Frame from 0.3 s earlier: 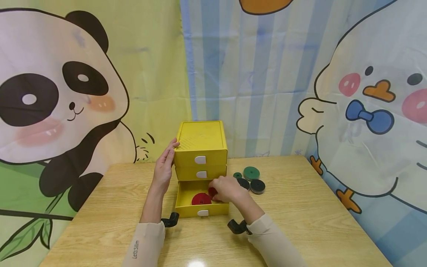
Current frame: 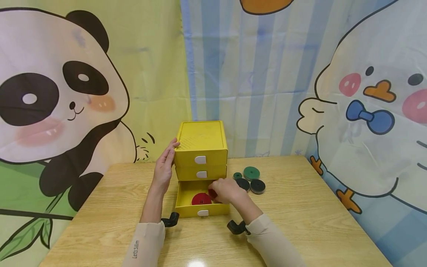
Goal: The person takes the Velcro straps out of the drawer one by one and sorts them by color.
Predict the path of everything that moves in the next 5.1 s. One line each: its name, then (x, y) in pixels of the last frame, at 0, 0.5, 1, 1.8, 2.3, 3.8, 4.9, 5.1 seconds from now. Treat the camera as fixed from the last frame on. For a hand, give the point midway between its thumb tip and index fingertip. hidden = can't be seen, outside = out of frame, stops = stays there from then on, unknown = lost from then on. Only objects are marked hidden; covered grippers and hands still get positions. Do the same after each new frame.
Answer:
red Velcro strap roll: (213, 193) (213, 193) (212, 195) (215, 191) (223, 182) (262, 196) (263, 201) (264, 201)
right hand: (211, 200) (212, 199) (212, 199) (211, 194) (219, 186) (258, 201) (259, 202) (255, 186)

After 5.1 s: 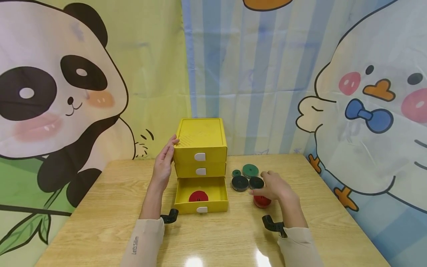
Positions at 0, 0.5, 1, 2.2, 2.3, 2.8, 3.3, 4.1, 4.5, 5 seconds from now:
red Velcro strap roll: (198, 197) (198, 197) (198, 197) (197, 194) (197, 194) (198, 193) (198, 192) (203, 189) (212, 184) (226, 181)
right hand: (254, 184) (236, 175) (196, 182) (194, 200) (195, 200) (199, 198) (197, 198) (200, 195) (210, 190) (223, 187)

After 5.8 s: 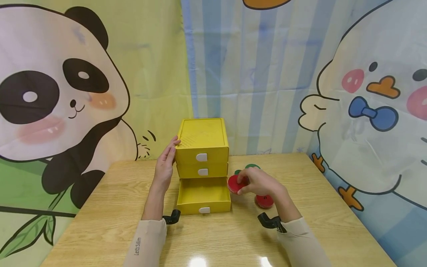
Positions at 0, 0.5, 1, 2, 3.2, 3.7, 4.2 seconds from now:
red Velcro strap roll: (238, 184) (242, 194) (246, 200) stops
yellow drawer with white handle: (204, 198) (204, 198) (204, 198) (204, 198) (203, 198) (203, 194) (202, 189)
right hand: (237, 190) (243, 201) (246, 204) (226, 187) (204, 212) (205, 203) (205, 195)

